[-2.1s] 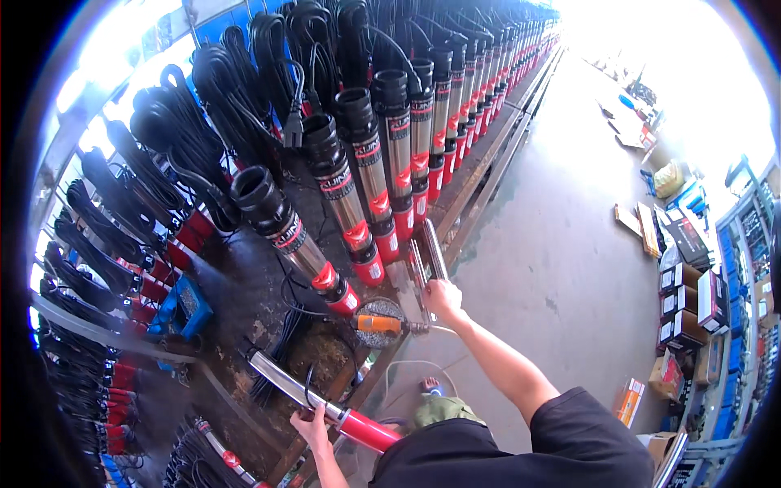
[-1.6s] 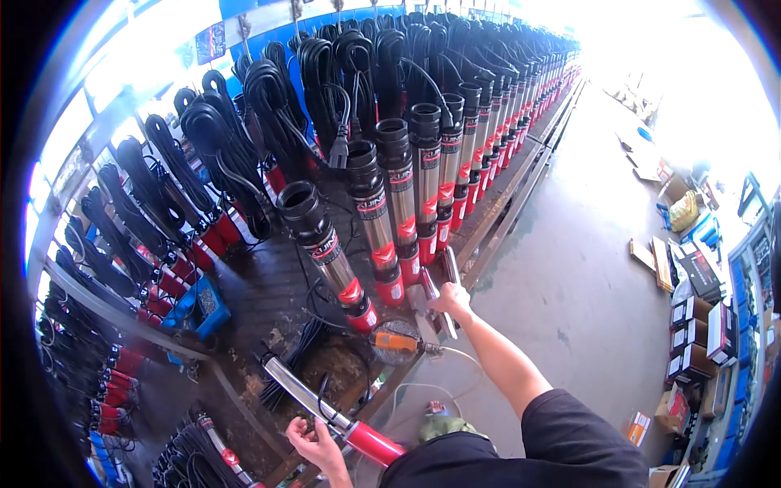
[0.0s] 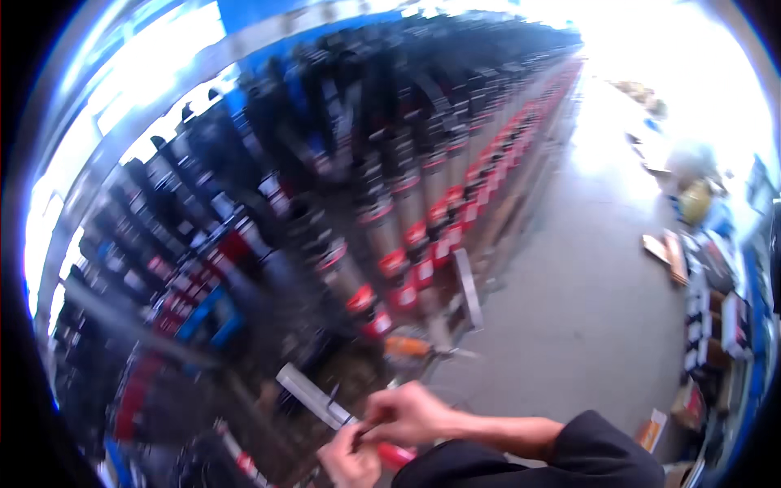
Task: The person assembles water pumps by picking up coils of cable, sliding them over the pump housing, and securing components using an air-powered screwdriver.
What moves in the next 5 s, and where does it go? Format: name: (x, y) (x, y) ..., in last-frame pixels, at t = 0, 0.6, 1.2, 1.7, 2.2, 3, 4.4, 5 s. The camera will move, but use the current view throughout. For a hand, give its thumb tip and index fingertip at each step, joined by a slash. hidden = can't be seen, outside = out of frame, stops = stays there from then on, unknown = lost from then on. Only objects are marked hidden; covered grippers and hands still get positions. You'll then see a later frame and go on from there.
steel pump with red base: (336, 415) (336, 415) (338, 416) (331, 425) (302, 417) (324, 403) (332, 413) (329, 412)
shiny metal cable guard strip: hidden (446, 392) (384, 394) (355, 409) (289, 333) (271, 359) (307, 398) (310, 400)
left hand: (372, 433)/(366, 426) (368, 369)/(363, 361) (320, 389)/(321, 387) (336, 420)/(331, 409) (283, 400)/(292, 406) (284, 340)/(285, 343) (311, 374)/(305, 383) (303, 374)/(282, 373)
right hand: (370, 433)/(377, 421) (445, 402)/(456, 396) (373, 401)/(373, 400) (355, 416)/(343, 409) (302, 336)/(296, 316) (290, 363)/(295, 354) (318, 395)/(307, 373) (338, 377)/(339, 372)

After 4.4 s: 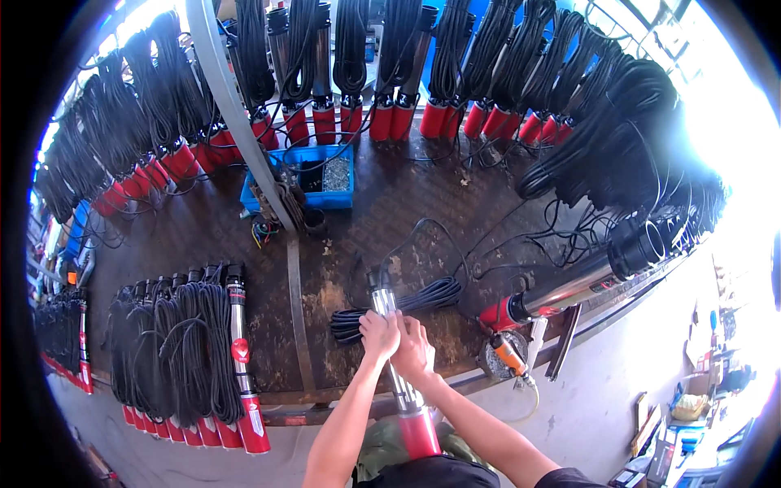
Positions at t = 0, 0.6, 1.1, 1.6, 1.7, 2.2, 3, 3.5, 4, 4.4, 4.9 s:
left hand: (392, 312)/(371, 312) (393, 310)/(368, 292) (397, 309)/(370, 301) (396, 310)/(370, 301) (394, 309)/(369, 300) (398, 311)/(370, 298) (395, 309)/(371, 290) stops
right hand: (392, 342)/(400, 313) (410, 331)/(415, 327) (423, 327)/(426, 324) (411, 321)/(419, 317) (411, 320)/(416, 318) (397, 293)/(397, 289) (500, 353)/(501, 349) (498, 367)/(497, 365) (470, 349)/(468, 346) (391, 288)/(391, 285) (429, 306)/(427, 307)

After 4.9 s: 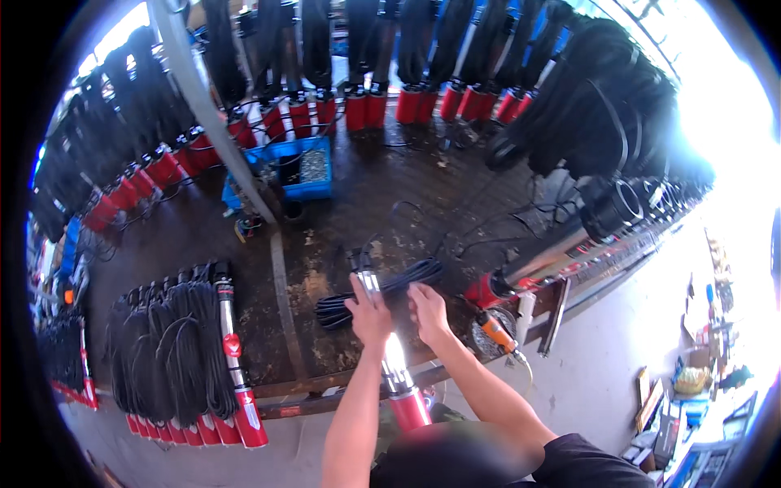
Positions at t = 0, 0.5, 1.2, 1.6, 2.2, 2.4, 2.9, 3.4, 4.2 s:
steel pump with red base: (389, 349) (460, 362) (365, 345) (339, 342) (340, 340) (342, 340) (341, 341) (341, 339) (344, 347)
shiny metal cable guard strip: (384, 327) (439, 341) (364, 326) (338, 323) (341, 322) (343, 322) (341, 323) (342, 321) (345, 326)
orange air screwdriver: (498, 333) (512, 342) (429, 278) (379, 246) (383, 247) stops
right hand: (413, 288)/(412, 289) (498, 318)/(488, 320) (416, 261)/(428, 236) (385, 243)/(388, 233) (385, 245)/(390, 234) (385, 245)/(389, 234) (389, 245)/(392, 234) (388, 244)/(393, 234) (385, 246)/(388, 239)

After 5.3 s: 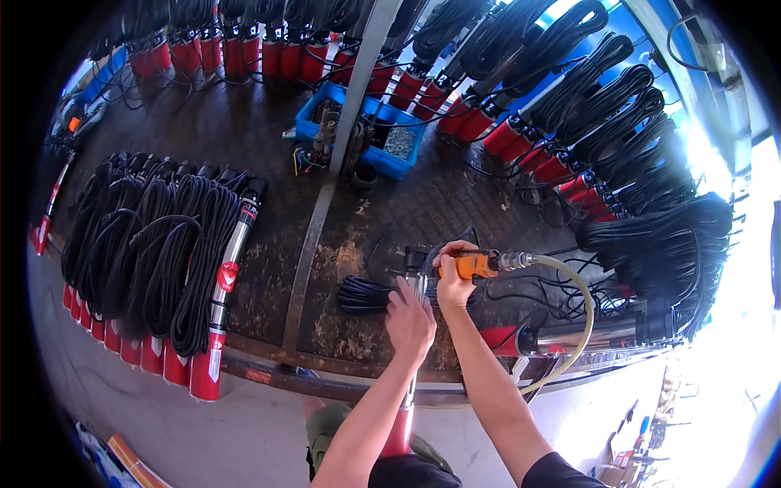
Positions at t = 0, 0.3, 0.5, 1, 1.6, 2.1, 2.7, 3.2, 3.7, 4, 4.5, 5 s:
orange air screwdriver: (475, 265) (470, 263) (467, 262) (497, 314) hidden hidden (517, 455) (533, 461) (461, 427) (460, 402) (463, 384) (465, 382)
left hand: (425, 301)/(401, 278) (426, 301)/(398, 281) (425, 302)/(397, 282) (420, 297)/(392, 279) (466, 357)/(461, 355) (478, 362)/(475, 355) (462, 404)/(459, 412) (439, 419)/(445, 419) (401, 384)/(400, 391) (401, 382)/(402, 382) (364, 382)/(370, 378) (389, 379)/(393, 386)
right hand: (444, 256)/(450, 248) (440, 256)/(446, 249) (437, 256)/(442, 250) (473, 295)/(481, 290) (511, 456)/(520, 454) (526, 462)/(521, 438) (502, 438)/(511, 434) (514, 452)/(523, 440) (437, 416)/(449, 411) (439, 391)/(449, 385) (441, 373)/(450, 369) (442, 373)/(450, 366)

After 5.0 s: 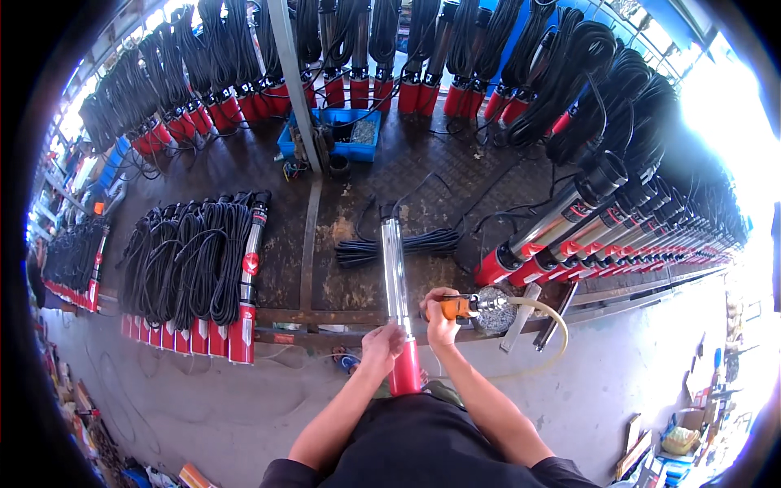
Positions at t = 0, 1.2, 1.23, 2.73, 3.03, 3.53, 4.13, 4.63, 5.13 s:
steel pump with red base: (398, 303) (403, 299) (405, 299) (374, 309) (345, 293) (290, 276) (280, 276) (273, 275) (273, 275)
shiny metal cable guard strip: (394, 278) (394, 278) (394, 278) (372, 280) (345, 265) (290, 248) (282, 249) (282, 261) (282, 261)
coil of black cable: (398, 246) (398, 246) (398, 246) (398, 246) (398, 246) (402, 250) (347, 218) (265, 236) (249, 254)
orange air screwdriver: (455, 307) (470, 303) (471, 302) (452, 329) (456, 315) (469, 316) (484, 316) stops
left hand: (392, 322)/(397, 328) (407, 320)/(415, 320) (406, 321)/(413, 323) (396, 329)/(363, 318) (362, 319)/(333, 305) (302, 293)/(276, 280) (289, 293)/(278, 276) (227, 269)/(231, 266) (328, 352)/(325, 346)
right hand: (430, 302)/(436, 293) (434, 303)/(439, 293) (434, 302)/(439, 293) (460, 318)/(439, 323) (460, 305)/(436, 308) (420, 271)/(418, 240) (375, 243)/(368, 236) (265, 248)/(275, 245) (359, 304)/(366, 277)

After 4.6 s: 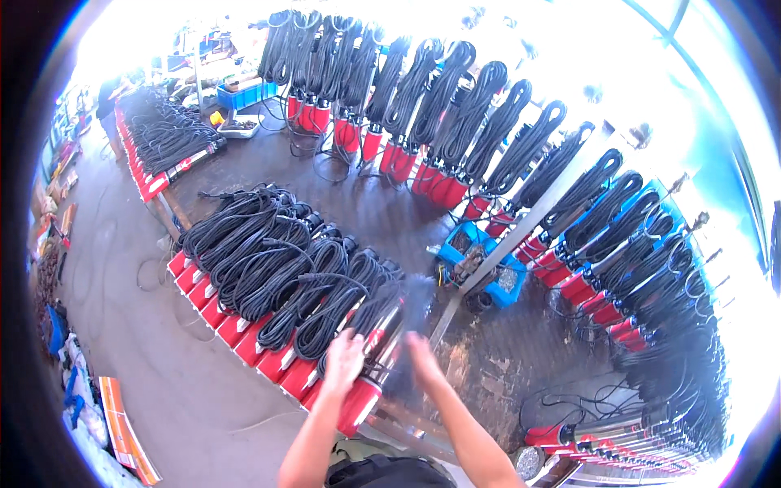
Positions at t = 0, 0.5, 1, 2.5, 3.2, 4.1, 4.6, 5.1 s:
coil of black cable: (409, 329) (389, 336) stops
steel pump with red base: (598, 433) (598, 433) (598, 433) (530, 450) (508, 470) (483, 458) (429, 443) (432, 441)
coil of black cable: (667, 340) (667, 340) (667, 340) (673, 338) (532, 392) (497, 391) stops
left hand: (358, 334)/(356, 329) (413, 451)/(406, 442) (611, 426)/(612, 419) outside outside outside outside outside
right hand: (407, 342)/(406, 338) (448, 422)/(465, 405) (477, 452)/(487, 438) (654, 342)/(667, 345) (539, 416)/(524, 432) (490, 400)/(501, 389) (491, 421)/(478, 413) (476, 409)/(460, 405)

